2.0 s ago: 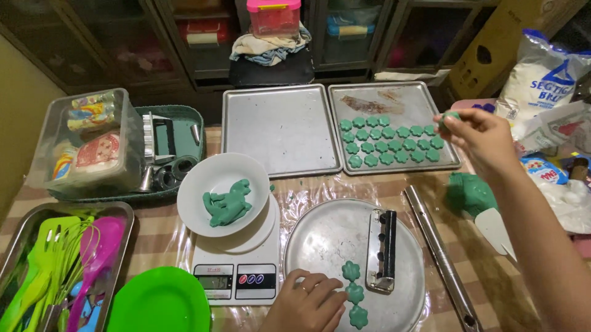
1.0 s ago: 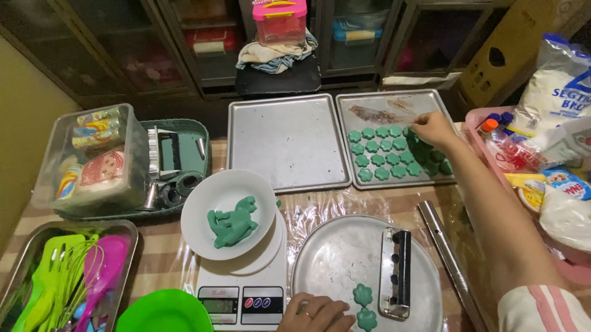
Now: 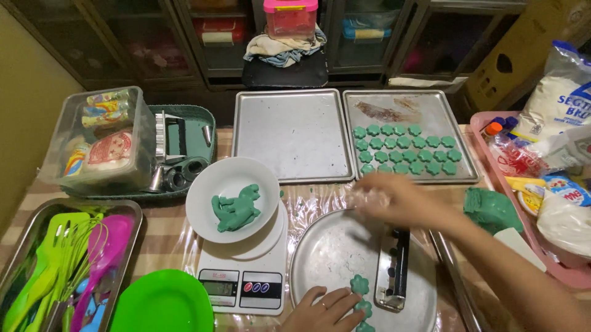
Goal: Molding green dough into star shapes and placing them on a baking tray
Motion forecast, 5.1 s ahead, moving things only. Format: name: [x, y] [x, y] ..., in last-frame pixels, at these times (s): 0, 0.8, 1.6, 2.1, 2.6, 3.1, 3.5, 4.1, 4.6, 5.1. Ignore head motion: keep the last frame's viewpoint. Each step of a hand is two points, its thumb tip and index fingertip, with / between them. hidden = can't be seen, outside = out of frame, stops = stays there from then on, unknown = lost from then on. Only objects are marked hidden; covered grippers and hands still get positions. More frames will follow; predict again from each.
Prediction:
green star-shaped dough piece: [359, 284] [359, 284] [359, 284] [359, 284] [359, 284] [361, 287] [336, 296] [317, 277] stops
left hand: [361, 325]/[363, 313] [358, 324]/[352, 319] [355, 325]/[351, 316] [356, 324]/[349, 317] [354, 324]/[348, 316] [348, 311]/[344, 301] [339, 308]/[341, 282] [321, 284]/[318, 271] stops
right hand: [359, 207]/[352, 193] [365, 295]/[360, 278] [367, 287]/[360, 284] [358, 287]/[361, 283] [365, 289]/[364, 289] [369, 294]/[365, 287] [345, 318]/[340, 294] [363, 317]/[355, 311] [358, 305]/[360, 304] [356, 306]/[357, 301]

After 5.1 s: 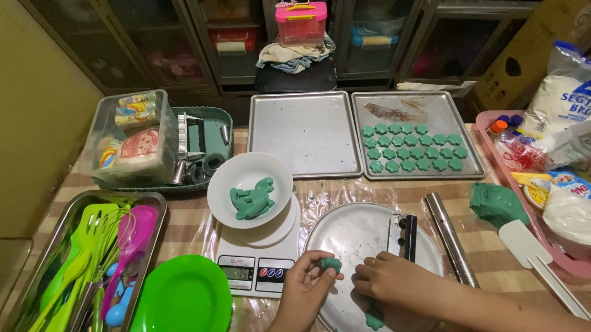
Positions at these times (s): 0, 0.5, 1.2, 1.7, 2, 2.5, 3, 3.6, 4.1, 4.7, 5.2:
green star-shaped dough piece: [372, 303] [372, 302] [373, 301] [354, 275] [348, 279] [352, 282] [388, 231] [442, 124] [435, 125] stops
left hand: [334, 269]/[332, 259] [334, 269]/[331, 258] [332, 268]/[329, 258] [346, 287]/[329, 257] [346, 288]/[327, 257] [345, 287]/[331, 259] [337, 277]/[329, 259] [328, 269]/[321, 256] [327, 270]/[322, 255] [327, 268]/[322, 256] [323, 265]/[324, 257]
right hand: [365, 292]/[366, 287] [370, 289]/[367, 284] [368, 306]/[378, 300] [358, 286]/[346, 272] [354, 291]/[339, 271] [360, 291]/[343, 275] [397, 239]/[387, 225] [442, 122]/[446, 121] [435, 126]/[436, 122] [433, 130]/[438, 121] [430, 123]/[435, 116]

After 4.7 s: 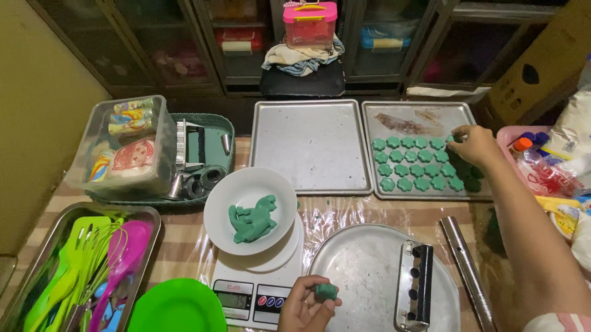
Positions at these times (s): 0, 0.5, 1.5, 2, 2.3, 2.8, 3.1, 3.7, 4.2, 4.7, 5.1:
green star-shaped dough piece: [326, 292] [328, 293] [338, 316] [401, 177] [473, 140] [471, 140] [472, 140] [472, 141] [475, 144] [481, 148] [481, 148]
left hand: [332, 299]/[327, 284] [328, 296]/[329, 285] [339, 318]/[328, 294] [343, 318]/[327, 298] [340, 312]/[328, 297] [336, 307]/[329, 298] [336, 308]/[330, 299] [330, 307]/[334, 300] outside/[382, 317] outside outside
right hand: [448, 144]/[453, 135] [446, 138]/[452, 130] [336, 329]/[331, 319] [410, 175]/[404, 176] [473, 131]/[477, 137] [468, 146]/[473, 133] [463, 148]/[471, 132] [464, 146]/[471, 137] [437, 156]/[437, 145] [396, 321]/[386, 306] [399, 315]/[392, 303]

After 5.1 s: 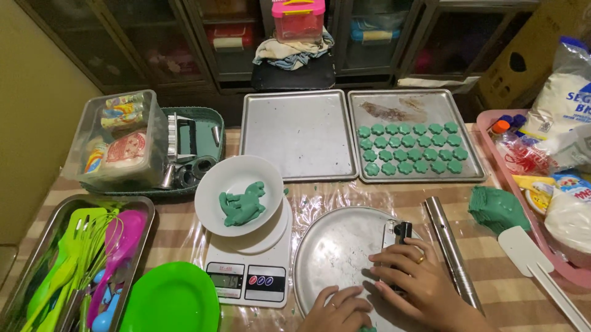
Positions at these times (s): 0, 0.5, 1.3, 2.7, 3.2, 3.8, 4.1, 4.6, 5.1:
left hand: [369, 325]/[364, 326] [365, 321]/[363, 317] [368, 317]/[362, 315] [362, 313]/[366, 317] [357, 309]/[365, 317] [361, 313]/[366, 318] [363, 314]/[367, 318] [363, 314]/[366, 318] [359, 309]/[365, 315]
right hand: [379, 282]/[372, 272] [368, 310]/[363, 303] [365, 317]/[367, 309] [368, 315]/[367, 313] stops

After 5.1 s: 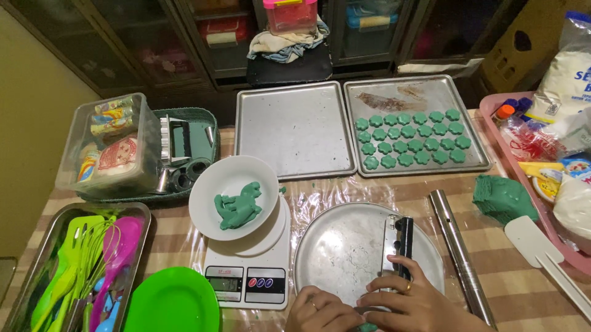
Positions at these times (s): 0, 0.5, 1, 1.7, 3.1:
green star-shaped dough piece: [367, 327] [367, 327] [367, 327] [368, 326] [377, 109]
left hand: [357, 311]/[364, 317] [360, 313]/[364, 319] [360, 314]/[365, 320] [360, 313]/[364, 318] [346, 304]/[356, 305]
right hand: [369, 317]/[368, 316] [369, 317]/[367, 318] [369, 319]/[368, 317] [369, 318]/[369, 317] [378, 110]/[382, 106]

